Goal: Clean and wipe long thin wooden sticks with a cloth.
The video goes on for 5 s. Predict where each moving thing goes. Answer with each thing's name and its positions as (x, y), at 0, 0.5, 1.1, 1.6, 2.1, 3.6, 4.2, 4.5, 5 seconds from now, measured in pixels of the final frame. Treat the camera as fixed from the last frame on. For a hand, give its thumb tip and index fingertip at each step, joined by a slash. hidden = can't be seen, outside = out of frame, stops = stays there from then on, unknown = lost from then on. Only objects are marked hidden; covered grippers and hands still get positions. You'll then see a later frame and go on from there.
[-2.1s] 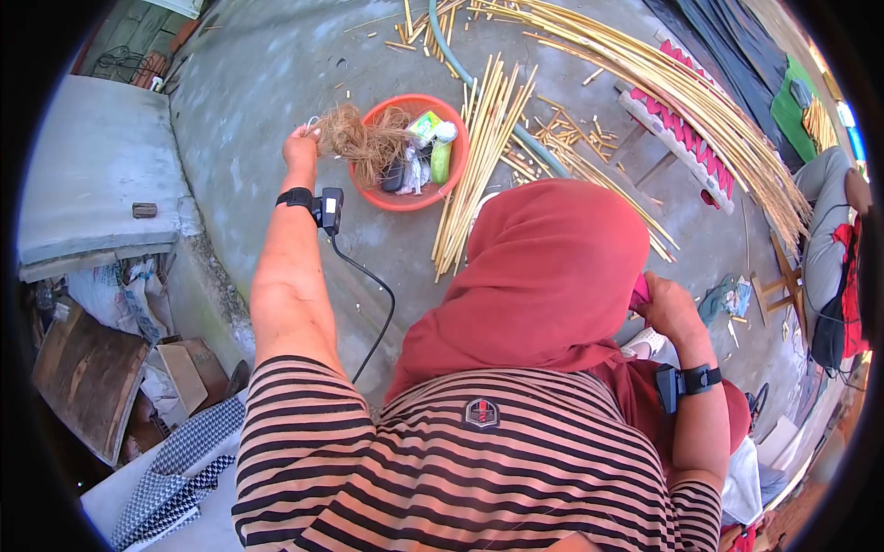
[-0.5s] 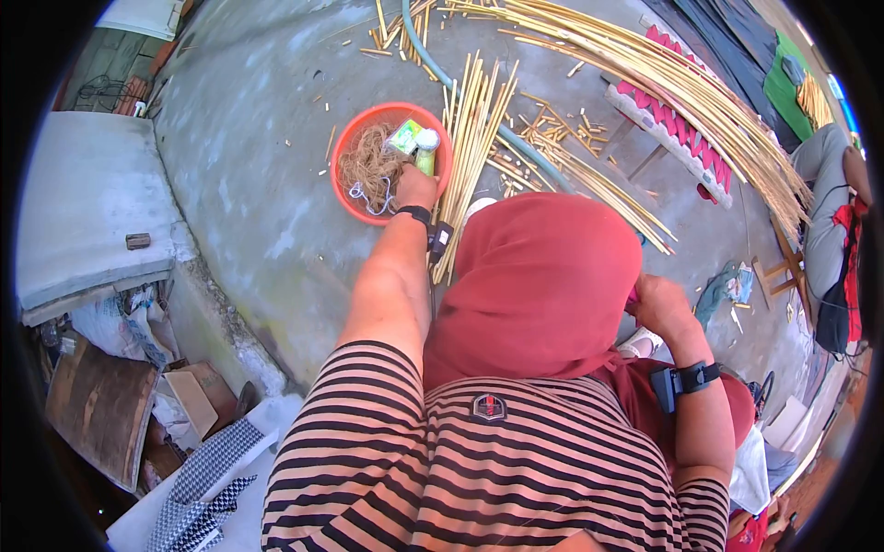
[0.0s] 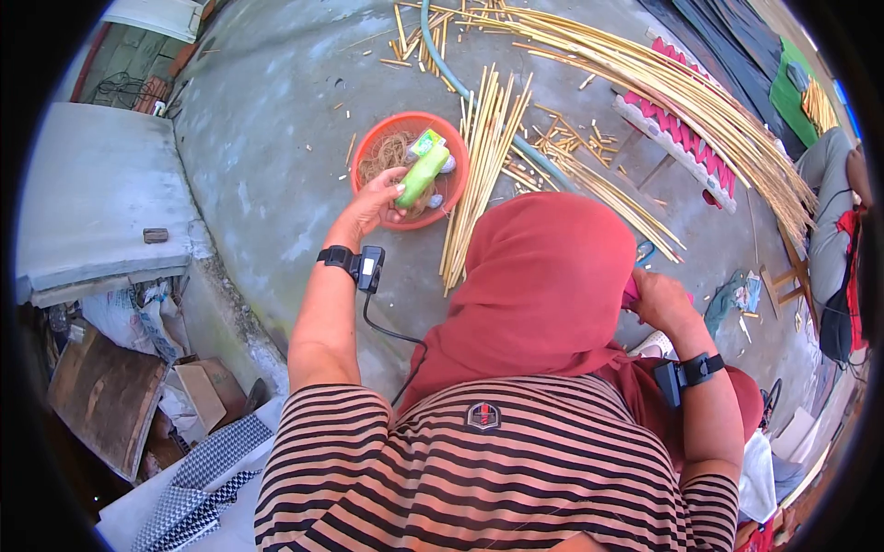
pink cloth: (628, 291) (623, 289) (625, 287) (625, 294) (629, 298) hidden (638, 303) (642, 301) (741, 239)
green cucumber: (421, 175) (415, 198) (402, 187) (424, 181) (435, 172) stops
orange plastic basin: (409, 170) (409, 170) (409, 170) (409, 170) (409, 170) (409, 170) (409, 170) (397, 149) (412, 127)
left hand: (403, 187)/(409, 170) (424, 219)/(429, 190) (400, 188)/(412, 171) (429, 189)/(422, 174) (399, 188)/(385, 175) (377, 205)/(365, 194) (435, 215)/(449, 223) (418, 184)/(427, 176) (393, 110)/(402, 111)
right hand: (636, 297)/(639, 285) (629, 299)/(637, 284) (629, 295)/(633, 281) (625, 302)/(632, 286) (625, 304)/(632, 291) (630, 306)/(633, 295) (650, 318)/(656, 301) (647, 317)/(658, 297) (740, 256)/(759, 230)

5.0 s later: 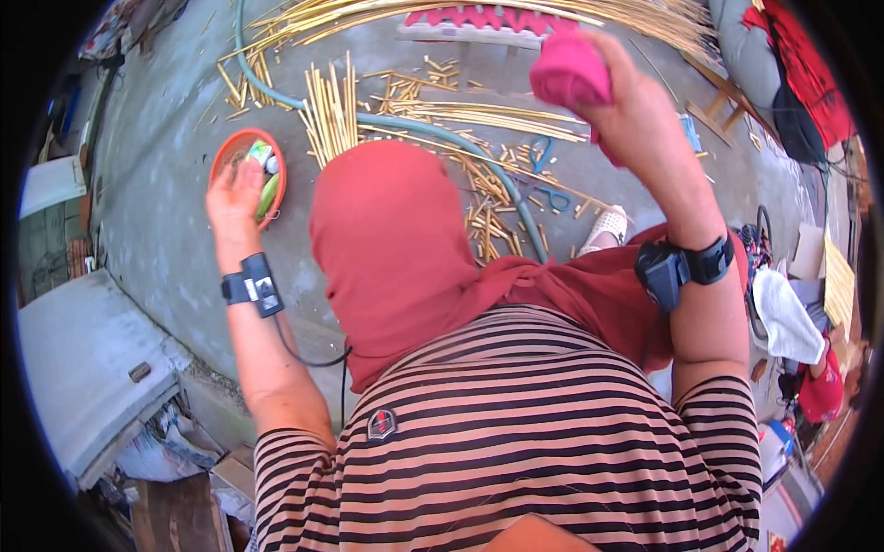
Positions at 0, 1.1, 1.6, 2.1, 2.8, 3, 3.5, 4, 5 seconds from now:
pink cloth: (570, 72) (790, 196) (770, 181) (776, 159) (761, 108) (756, 102) (641, 80) (680, 54) (627, 38)
pale stick with reddish patch: hidden outside outside outside (503, 3) outside (698, 59) (653, 53) (682, 11)
long thin tan reed: (546, 181) (549, 174) (599, 164) (609, 122) (631, 130) (638, 133) (659, 142) stops
left hand: (226, 168)/(237, 162) (493, 164)/(496, 160) (527, 152)/(532, 150) (533, 116)/(546, 105) (435, 7)/(437, 5) outside (605, 73)/(616, 65) (496, 83)/(501, 61) (556, 68)/(571, 96)
right hand: (582, 90)/(590, 48) (833, 201)/(811, 156) (800, 177)/(781, 138) (798, 167)/(777, 133) (790, 118)/(772, 85) (785, 109)/(773, 83) (653, 44)/(634, 35) (683, 31)/(672, 24) (623, 40)/(616, 6)

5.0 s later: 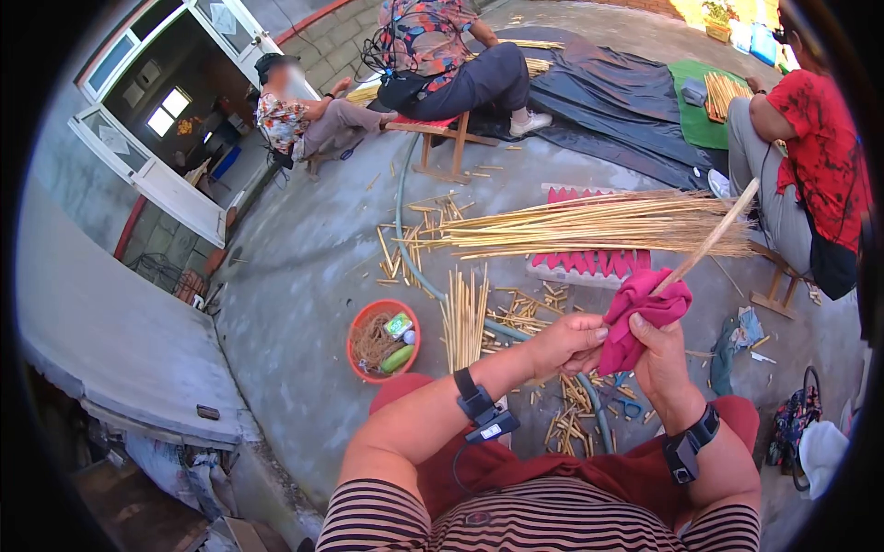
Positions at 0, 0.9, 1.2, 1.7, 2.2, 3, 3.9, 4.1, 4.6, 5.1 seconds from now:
pink cloth: (638, 310) (768, 311) (665, 328) (670, 355) (706, 361) (654, 350) (766, 321) (746, 322) (656, 308) (623, 342)
pale stick with reddish patch: (687, 265) (520, 241) (588, 299) (652, 326) (652, 342) (678, 304) (595, 325) (505, 270) (639, 257) (609, 329)
left hand: (606, 328)/(614, 342) (490, 290)/(500, 302) (590, 313)/(592, 312) (642, 348)/(646, 337) (570, 366)/(576, 362) (636, 362)/(645, 345) (530, 347)/(532, 346) (503, 283)/(512, 285) (619, 384)/(630, 368) (577, 343)/(570, 334)
right hand: (633, 315)/(637, 289) (783, 288)/(777, 275) (676, 316)/(667, 306) (706, 310)/(696, 301) (737, 329)/(723, 318) (642, 346)/(645, 333) (791, 295)/(786, 283) (764, 297)/(750, 283) (644, 310)/(646, 286) (633, 338)/(621, 321)

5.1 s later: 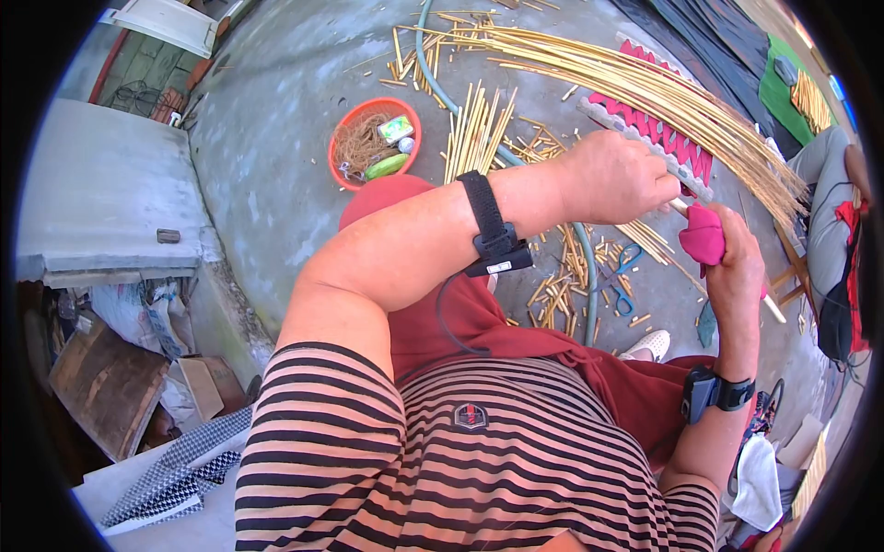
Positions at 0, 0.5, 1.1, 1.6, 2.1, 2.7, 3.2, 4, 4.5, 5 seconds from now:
pink cloth: (703, 235) (713, 271) (735, 255) (761, 265) (778, 298) (746, 238) (742, 246) (764, 300) (743, 265) (757, 273)
pale stick with reddish patch: (684, 210) (635, 184) (652, 109) (788, 243) (704, 217) (644, 155) (783, 245) (714, 238) (652, 197) (751, 252)
left hand: (656, 206)/(653, 191) (556, 134)/(555, 124) (656, 143)/(653, 133) (708, 256)/(711, 240) (587, 191)/(602, 193) (676, 129)/(681, 137) (706, 239)/(702, 236) (610, 196)/(599, 197) (687, 179)/(686, 187) (720, 258)/(707, 264)
right hand: (714, 236)/(711, 209) (721, 276)/(721, 253) (760, 243)/(747, 222) (775, 240)/(777, 222) (809, 287)/(808, 263) (781, 229)/(762, 208) (784, 231)/(777, 212) (815, 289)/(807, 271) (793, 267)/(776, 234) (802, 244)/(795, 236)

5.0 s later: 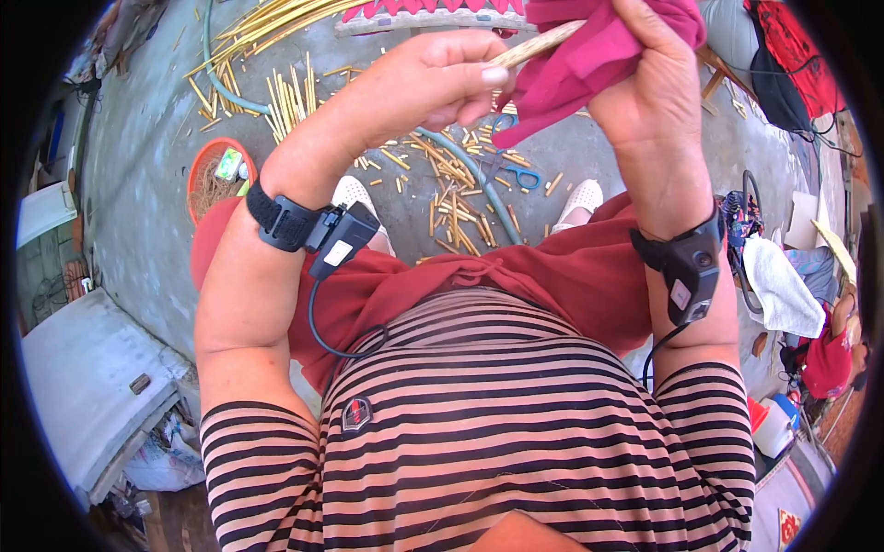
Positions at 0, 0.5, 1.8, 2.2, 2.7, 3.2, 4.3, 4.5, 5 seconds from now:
pink cloth: (594, 55) (664, 78) (652, 31) (707, 36) (471, 180) (614, 25) (706, 71) (623, 23) (679, 12)
pale stick with reddish patch: (559, 34) (571, 65) (608, 29) (453, 63) (453, 169) outside outside outside (675, 6)
left hand: (512, 72)/(513, 91) (403, 119)/(410, 132) (450, 127)/(451, 124) (361, 153)/(360, 150) (391, 67)/(398, 62) (521, 47)/(518, 26) (220, 2)/outside (473, 37)/(479, 25) (484, 46)/(496, 54)
right hand: outside (721, 45)/(693, 25) (660, 1)/outside (736, 15)/(727, 8) (448, 137)/(434, 141) (596, 8)/outside (719, 37)/(706, 33) (619, 1)/outside outside

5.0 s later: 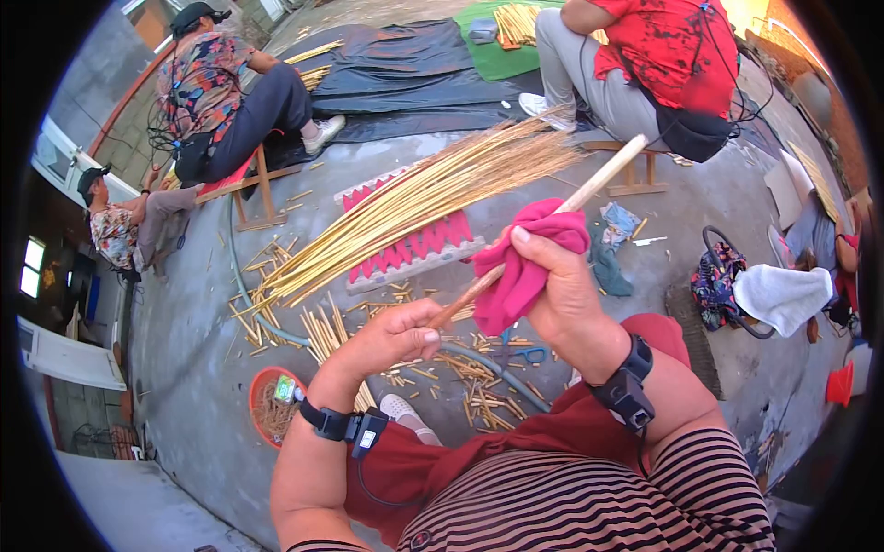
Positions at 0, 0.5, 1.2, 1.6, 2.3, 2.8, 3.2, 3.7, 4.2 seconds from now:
pink cloth: (528, 255) (549, 260) (478, 291) (540, 253) (476, 292) (475, 302) (474, 315) (472, 331) (460, 336)
pale stick with reddish patch: (532, 237) (450, 303) (511, 238) (455, 297) (484, 261) (432, 248) (350, 371) (316, 425) (345, 401)
left hand: (437, 333)/(447, 329) (359, 368)/(371, 363) (452, 327)/(454, 333) (354, 359)/(356, 366) (453, 324)/(452, 300) (426, 262)/(437, 266) unknown
right hand: (524, 233)/(521, 221) (561, 217)/(549, 215) (460, 277)/(464, 266) (550, 215)/(548, 210) (459, 289)/(466, 255) (441, 298)/(448, 259) unknown

